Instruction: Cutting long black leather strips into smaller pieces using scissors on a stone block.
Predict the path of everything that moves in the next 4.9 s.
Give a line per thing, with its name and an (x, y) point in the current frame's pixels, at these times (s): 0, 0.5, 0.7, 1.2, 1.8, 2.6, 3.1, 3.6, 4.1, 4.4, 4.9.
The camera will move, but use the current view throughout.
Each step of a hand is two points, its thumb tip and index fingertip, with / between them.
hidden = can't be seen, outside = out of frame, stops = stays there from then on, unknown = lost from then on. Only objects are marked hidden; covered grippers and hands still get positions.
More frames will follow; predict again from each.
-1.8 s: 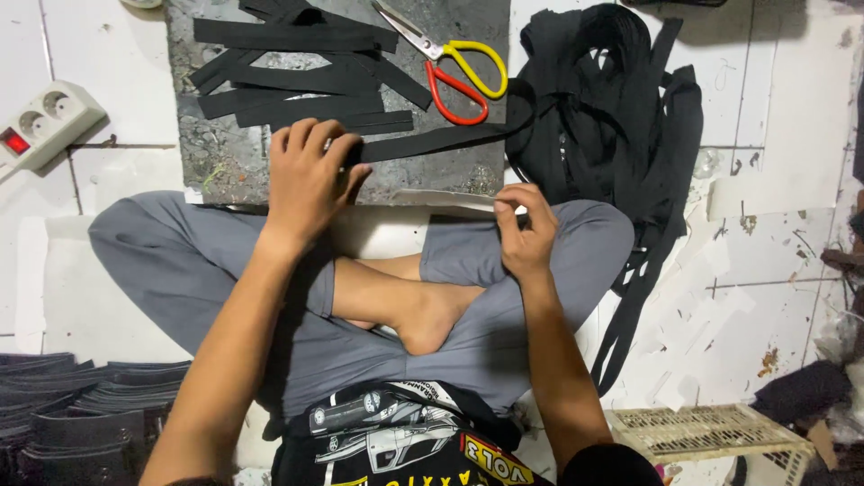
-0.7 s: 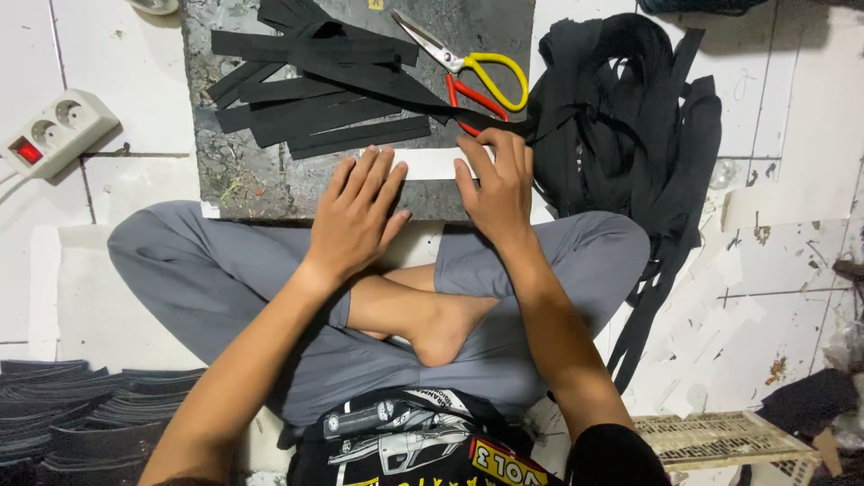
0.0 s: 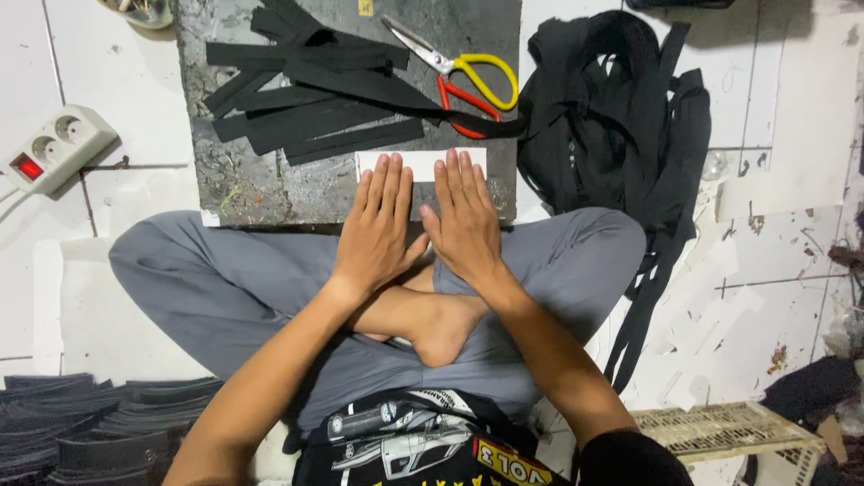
long black leather strip: (439, 115) (439, 115) (439, 115) (439, 115) (439, 115) (445, 174) (453, 171) stops
left hand: (428, 231)/(404, 165) (417, 232)/(381, 163) (412, 232)/(373, 163) (405, 227)/(389, 163) (390, 231)/(370, 163) (406, 219)/(414, 179) (442, 236)/(427, 179) (448, 237)/(437, 179) stops
right hand: (425, 210)/(441, 163) (425, 209)/(425, 164) (436, 207)/(449, 159) (398, 211)/(409, 162) (489, 201)/(498, 172) (479, 192)/(473, 178) (516, 184)/(504, 166) (505, 188)/(499, 162) (498, 193)/(493, 173) (497, 193)/(493, 173) (503, 189)/(499, 167)

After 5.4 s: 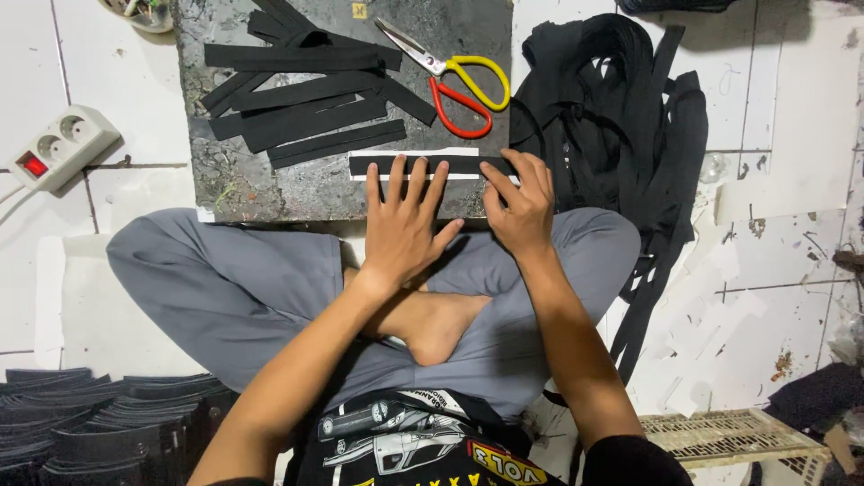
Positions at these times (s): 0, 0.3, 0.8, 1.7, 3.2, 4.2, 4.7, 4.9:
scissors with red and yellow handles: (444, 72) (444, 72) (444, 72) (444, 72) (521, 136) (490, 237) (483, 237) (480, 240)
long black leather strip: (455, 165) (457, 166) (460, 165) (464, 167) (475, 165) (471, 167) stops
left hand: (462, 222)/(444, 162) (458, 224)/(443, 164) (470, 223)/(451, 159) (467, 224)/(457, 163) (468, 224)/(463, 163) (464, 223)/(459, 164) stops
right hand: (492, 184)/(484, 165) (498, 184)/(488, 165) (499, 185)/(490, 166) (498, 184)/(489, 167) (498, 180)/(501, 125) (469, 238)/(471, 250) (462, 232)/(471, 257) (462, 231)/(472, 260)

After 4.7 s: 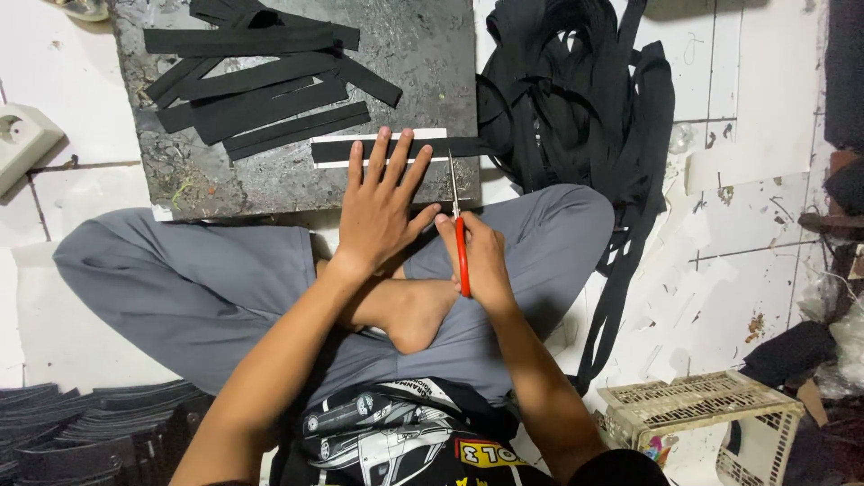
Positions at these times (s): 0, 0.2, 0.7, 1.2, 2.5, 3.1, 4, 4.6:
scissors with red and yellow handles: (458, 220) (456, 221) (450, 225) (388, 222) (361, 203) (359, 203) (378, 194) (380, 26)
long black leather strip: (440, 147) (440, 149) (430, 145) (375, 137) (341, 132) (325, 126) (313, 95) (313, 95)
short black leather piece: hidden hidden hidden hidden hidden hidden (295, 158) (263, 58)
left hand: (438, 206)/(427, 146) (437, 206)/(426, 146) (425, 196)/(406, 131) (340, 137)/(336, 141) (326, 150)/(326, 147) (327, 152)/(327, 151) (312, 139)/(317, 138) (302, 82)/(293, 38)
right hand: (437, 216)/(448, 241) (437, 215)/(449, 244) (431, 221)/(439, 241) (368, 227)/(371, 239) (340, 200)/(344, 217) (335, 199)/(346, 217) (354, 204)/(366, 196) (391, 56)/(374, 3)

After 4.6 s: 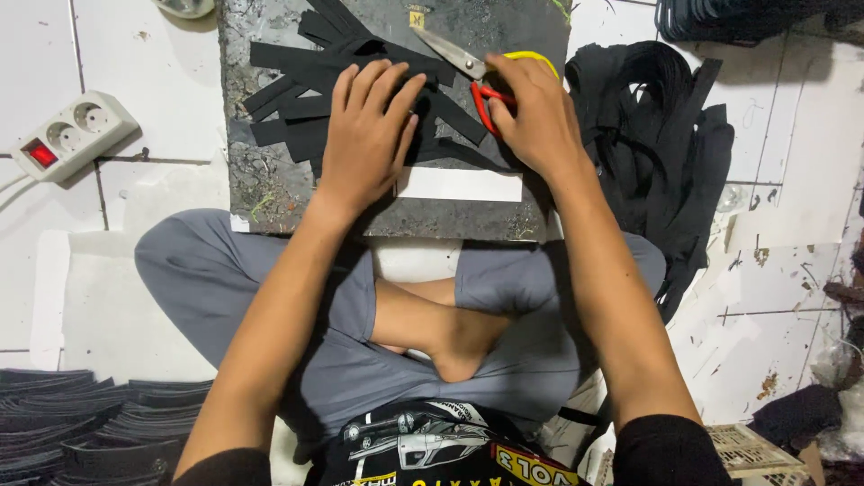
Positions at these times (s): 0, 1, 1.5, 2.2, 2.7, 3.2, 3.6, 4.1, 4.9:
long black leather strip: (479, 159) (481, 194) (526, 189) (621, 206) (762, 210) (843, 256) (764, 242) (748, 220) (776, 246)
short black leather piece: (371, 89) (360, 107) (360, 107) hidden hidden hidden hidden hidden hidden
left hand: (419, 121)/(422, 83) (433, 226)/(431, 189) (423, 226)/(421, 191) (630, 207)/(637, 173) (519, 143)/(504, 151) (669, 214)/(691, 182) (603, 181)/(596, 179) (389, 115)/(381, 121) (542, 179)/(529, 174)
right hand: (494, 102)/(491, 57) (498, 211)/(496, 185) (594, 187)/(596, 164) (644, 204)/(660, 172) (767, 219)/(803, 185) (734, 217)/(787, 195) (644, 240)/(658, 233) (846, 261)/outside (721, 244)/(748, 194)

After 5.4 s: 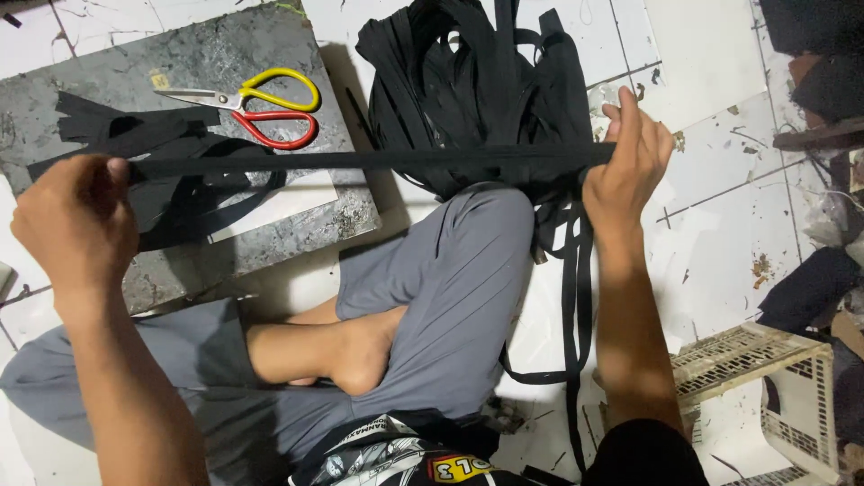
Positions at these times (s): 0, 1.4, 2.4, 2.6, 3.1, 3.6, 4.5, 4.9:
long black leather strip: (365, 159) (441, 170) (377, 182) (388, 229) (439, 201) (508, 187) (491, 175) (455, 170)
left hand: (114, 175)/(107, 181) (279, 198)/(267, 204) (244, 235)/(212, 155) (368, 296)/(378, 223) (343, 214)/(347, 208) (489, 189)/(513, 164) (475, 173)/(458, 178) (416, 157)/(400, 163)
right hand: (619, 128)/(627, 89) (612, 136)/(608, 141) (483, 247)/(475, 228) (350, 302)/(328, 288) (575, 186)/(585, 153) (519, 192)/(523, 184) (514, 176)/(520, 176) (496, 187)/(497, 169)

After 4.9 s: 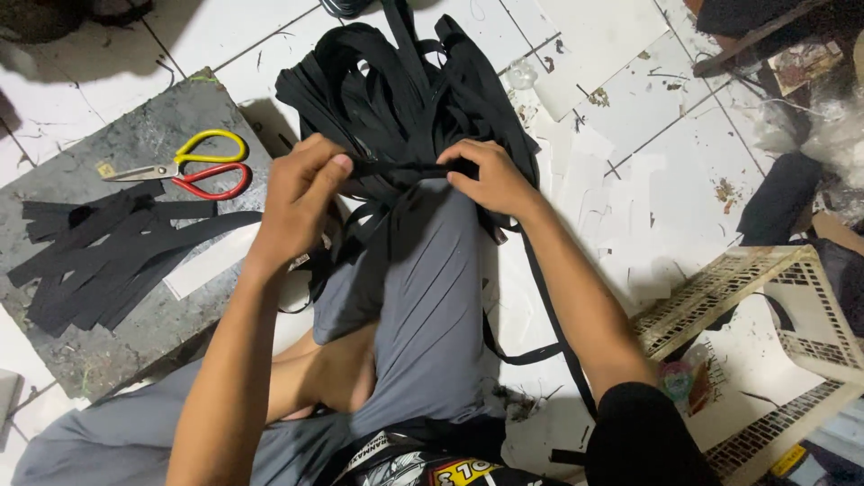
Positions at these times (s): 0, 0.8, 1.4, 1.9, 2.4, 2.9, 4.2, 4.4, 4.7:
long black leather strip: (398, 170) (301, 139) (228, 142) (244, 143) (386, 176) (384, 184) (273, 193) (269, 180) (277, 179)
left hand: (347, 165)/(338, 175) (14, 166)/(57, 195) unknown
right hand: (449, 177)/(445, 161) (479, 143)/(482, 140) (410, 145)/(405, 131) (431, 157)/(435, 150) (413, 177)/(418, 175) (442, 165)/(443, 158) (361, 134)/(377, 150) (429, 77)/(439, 90) (434, 59)/(447, 60)

